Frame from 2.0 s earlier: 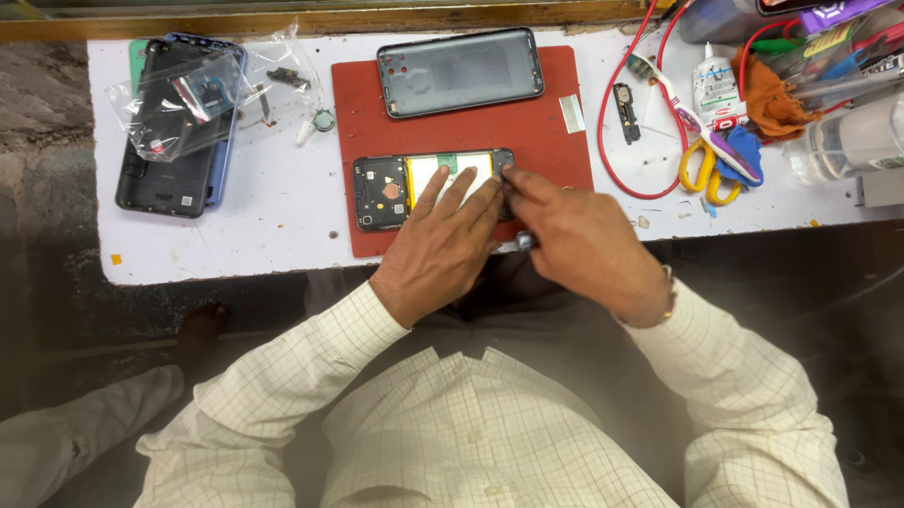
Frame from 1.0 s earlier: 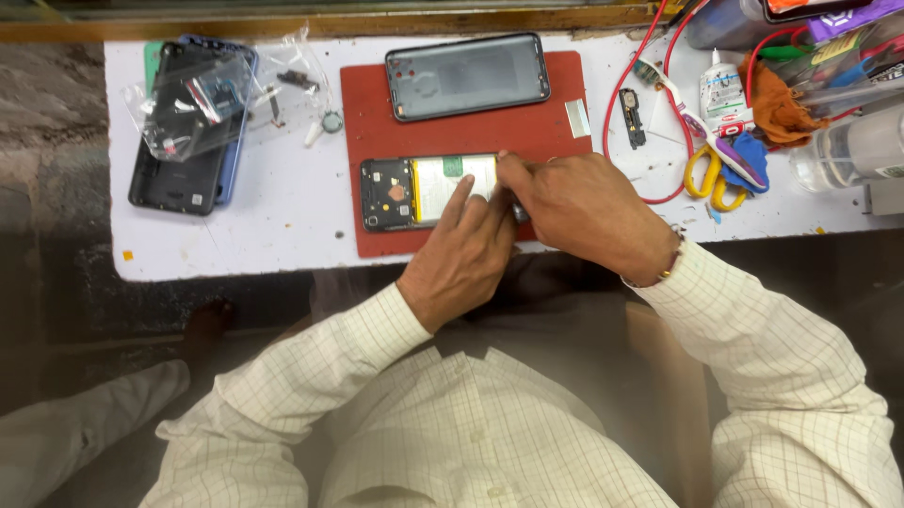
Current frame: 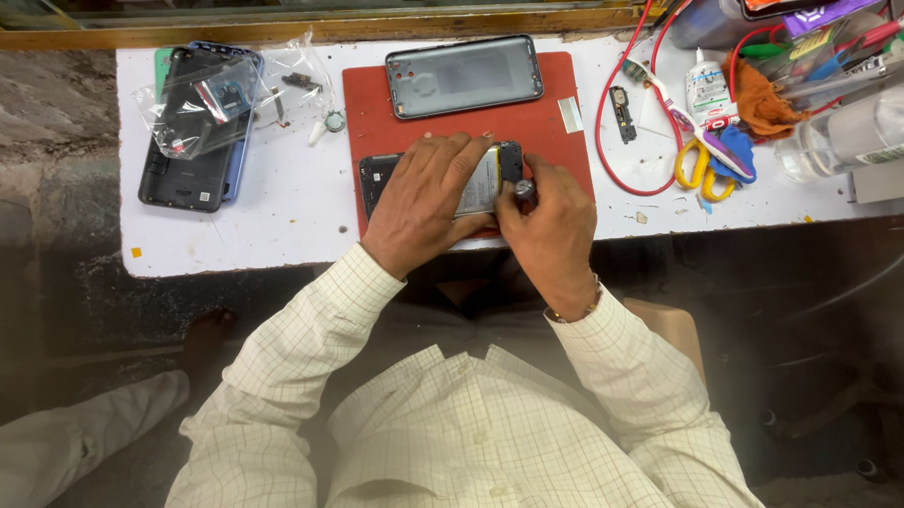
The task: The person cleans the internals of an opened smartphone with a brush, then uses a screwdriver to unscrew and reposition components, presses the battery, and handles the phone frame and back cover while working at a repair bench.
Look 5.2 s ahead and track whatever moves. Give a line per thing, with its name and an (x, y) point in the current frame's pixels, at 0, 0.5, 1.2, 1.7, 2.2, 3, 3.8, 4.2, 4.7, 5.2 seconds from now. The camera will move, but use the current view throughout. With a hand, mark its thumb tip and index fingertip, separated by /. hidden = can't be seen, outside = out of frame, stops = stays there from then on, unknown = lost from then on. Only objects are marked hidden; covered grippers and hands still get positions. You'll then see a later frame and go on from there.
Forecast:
gray precision screwdriver: (524, 192) (508, 155) (566, 148) (559, 145) (557, 144) (593, 180) (515, 185) (547, 221) (516, 241) (515, 256)
black plastic speaker cover of the phone: (511, 164) (527, 173) (550, 187) (547, 188) (546, 186) (573, 160) (508, 165) (512, 182) (510, 174) (507, 176)
left hand: (485, 218)/(484, 135) (490, 212)/(490, 138) (494, 229)/(490, 146) (498, 229)/(496, 154) (498, 229)/(496, 154) (499, 223)/(476, 140) (491, 221)/(492, 145) (495, 221)/(501, 153) (501, 232)/(499, 162) (482, 212)/(502, 155)
right hand: (510, 185)/(526, 156) (501, 168)/(522, 138) (537, 155)/(535, 149) (523, 158)/(528, 156) (523, 157)/(527, 155) (574, 161)/(567, 132) (498, 191)/(517, 150) (513, 218)/(522, 184) (527, 236)/(508, 192) (532, 241)/(509, 194)

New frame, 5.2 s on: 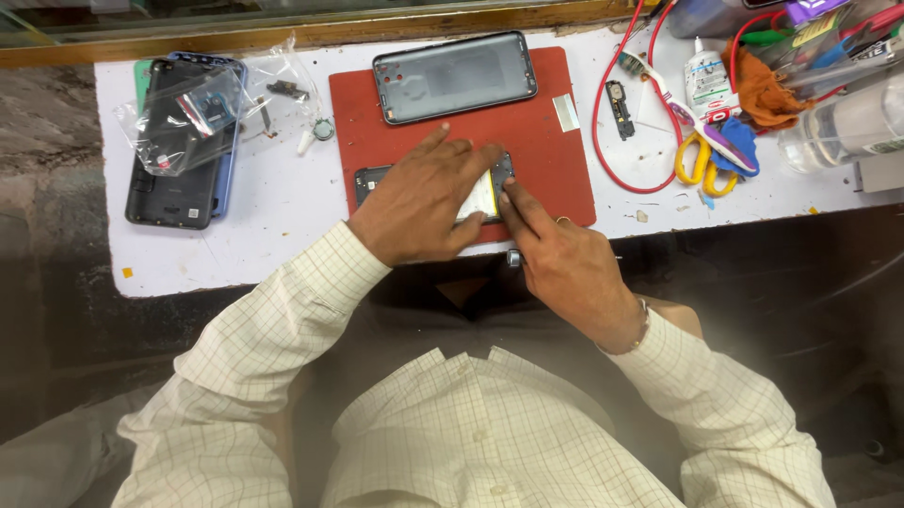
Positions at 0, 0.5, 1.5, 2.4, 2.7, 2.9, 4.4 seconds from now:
gray precision screwdriver: (514, 258) (518, 270) (657, 205) (619, 142) (551, 163) (550, 165) (585, 135)
left hand: (479, 214)/(497, 155) (463, 200)/(493, 152) (361, 130)/(348, 125) (415, 160)/(387, 151) (456, 149)/(432, 141) (469, 148)/(442, 138) (520, 236)/(512, 189)
right hand: (531, 242)/(506, 195) (537, 258)/(511, 206) (657, 160)/(639, 147) (649, 140)/(647, 135) (582, 158)/(580, 152) (574, 161)/(574, 153) (576, 143)/(608, 111)

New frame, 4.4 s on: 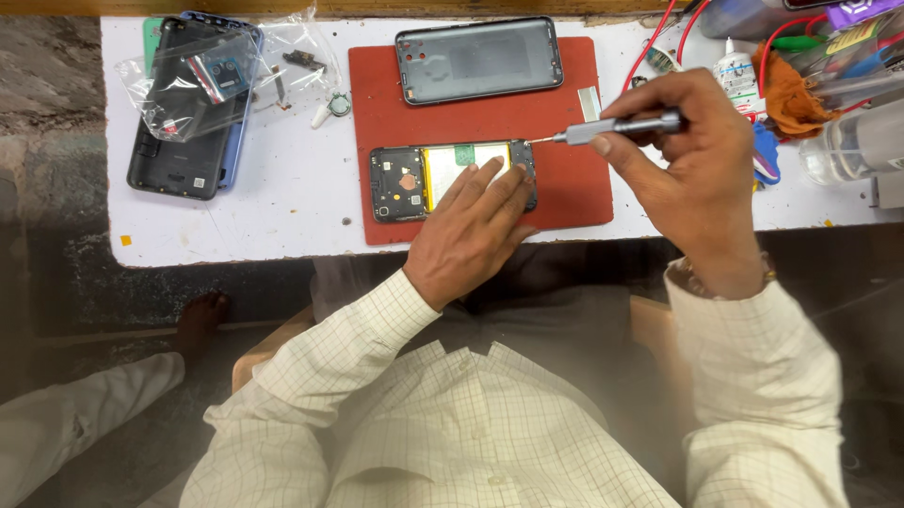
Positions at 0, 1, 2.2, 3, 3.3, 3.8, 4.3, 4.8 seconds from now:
gray precision screwdriver: (610, 128) (706, 120) outside hidden hidden (630, 143) (539, 185) (623, 184)
small metal magnet piece: hidden hidden hidden hidden hidden (565, 163) (520, 154) (587, 155)
left hand: (532, 230)/(528, 181) (491, 203)/(496, 178) (434, 218)/(438, 205) (445, 221)/(447, 209) (453, 222)/(455, 209) (525, 189)/(530, 166) (498, 162)/(501, 158) (457, 187)/(462, 179)
right hand: (601, 136)/(637, 105) (721, 125)/(736, 114) outside unknown

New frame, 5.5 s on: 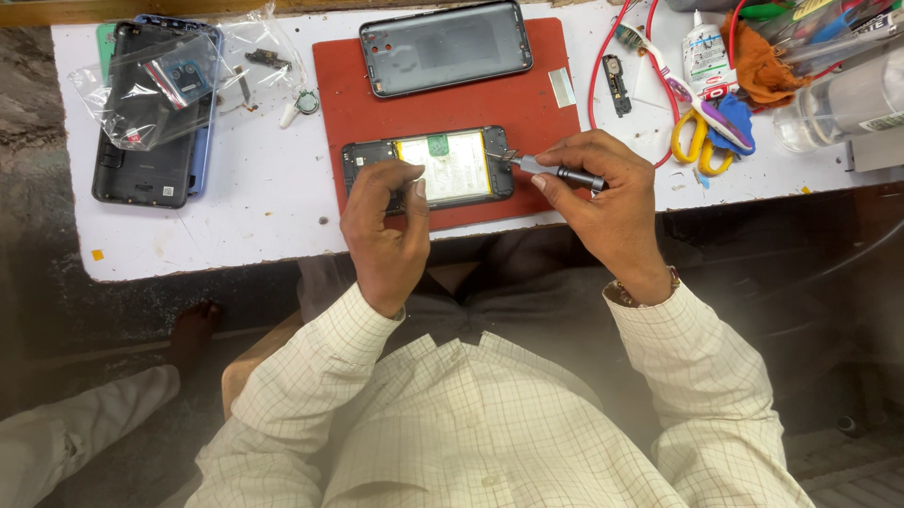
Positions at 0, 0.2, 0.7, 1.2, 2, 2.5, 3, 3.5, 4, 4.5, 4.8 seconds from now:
gray precision screwdriver: (551, 171) (552, 168) (556, 166) (522, 157) (536, 161) (537, 162) (531, 161) (528, 157) (531, 156) (546, 157) (549, 160)
small metal magnet piece: (511, 154) (512, 152) (516, 152) (491, 145) (503, 141) (508, 141) (504, 135) stops
left hand: (418, 184)/(417, 174) (420, 185)/(419, 174) (424, 184)/(422, 173) (426, 184)/(424, 173) (506, 154)/(495, 142) (489, 149)/(492, 124) (496, 148)/(494, 137) (485, 138)/(483, 130) (475, 136)/(476, 132) stops
right hand: (539, 178)/(541, 156) (541, 176)/(544, 153) (545, 174)/(550, 154) (534, 148)/(528, 146) (563, 143)/(544, 154) (561, 140)/(537, 153) (558, 141)/(531, 157) (549, 154)/(537, 149) (548, 160)/(541, 144) (554, 169)/(556, 145) (549, 172)/(556, 147)

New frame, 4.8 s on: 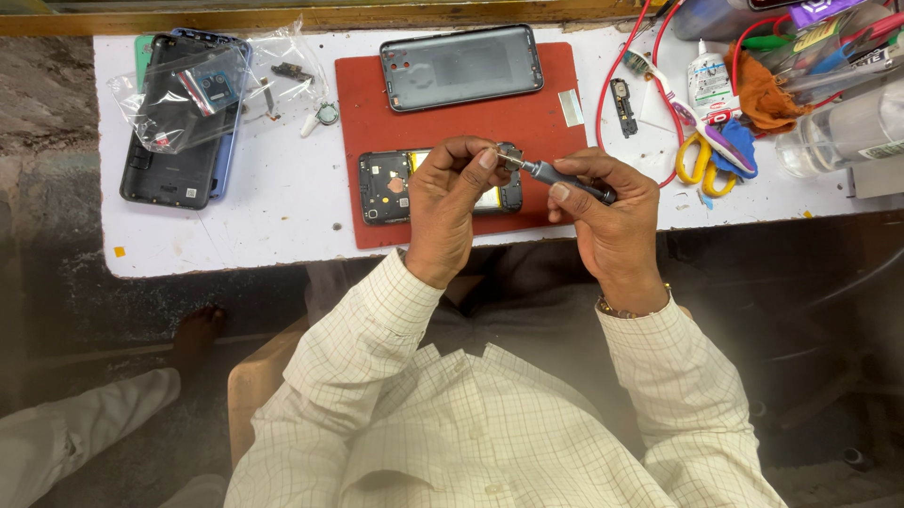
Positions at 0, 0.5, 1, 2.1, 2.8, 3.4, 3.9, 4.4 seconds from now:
gray precision screwdriver: (557, 176) (559, 176) (560, 169) (557, 159) (569, 157) (529, 174) (553, 162) (559, 162)
small metal magnet piece: (510, 152) (516, 153) (520, 151) (524, 144) (529, 144) (487, 156) (510, 151) (514, 148)
left hand: (487, 156)/(491, 148) (491, 157)/(497, 149) (497, 159)/(499, 147) (512, 150)/(517, 147) (420, 110)/(488, 109) (404, 121)/(482, 99) (460, 129)/(494, 127) (484, 142)/(495, 144)
right hand: (557, 188)/(564, 164) (565, 189)/(572, 165) (567, 186)/(586, 168) (592, 153)/(578, 149) (585, 160)/(585, 147) (527, 181)/(532, 165) (569, 161)/(566, 148) (576, 161)/(574, 147)

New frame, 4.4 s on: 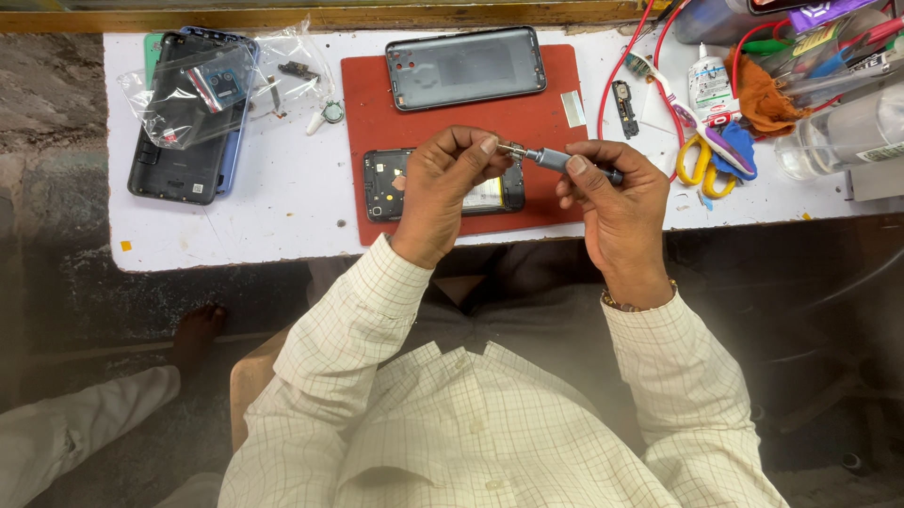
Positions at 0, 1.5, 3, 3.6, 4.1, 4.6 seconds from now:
gray precision screwdriver: (561, 162) (555, 117) (536, 111) (521, 112) stops
left hand: (487, 141)/(498, 144) (522, 231)/(516, 185) (522, 234)/(517, 187) (516, 212)/(499, 164) (500, 108)/outside (473, 80)/outside
right hand: (577, 161)/(576, 148) (548, 131)/(549, 97) (515, 135)/(509, 81) (489, 139)/(485, 55) (494, 130)/(498, 60) (515, 134)/(496, 67)

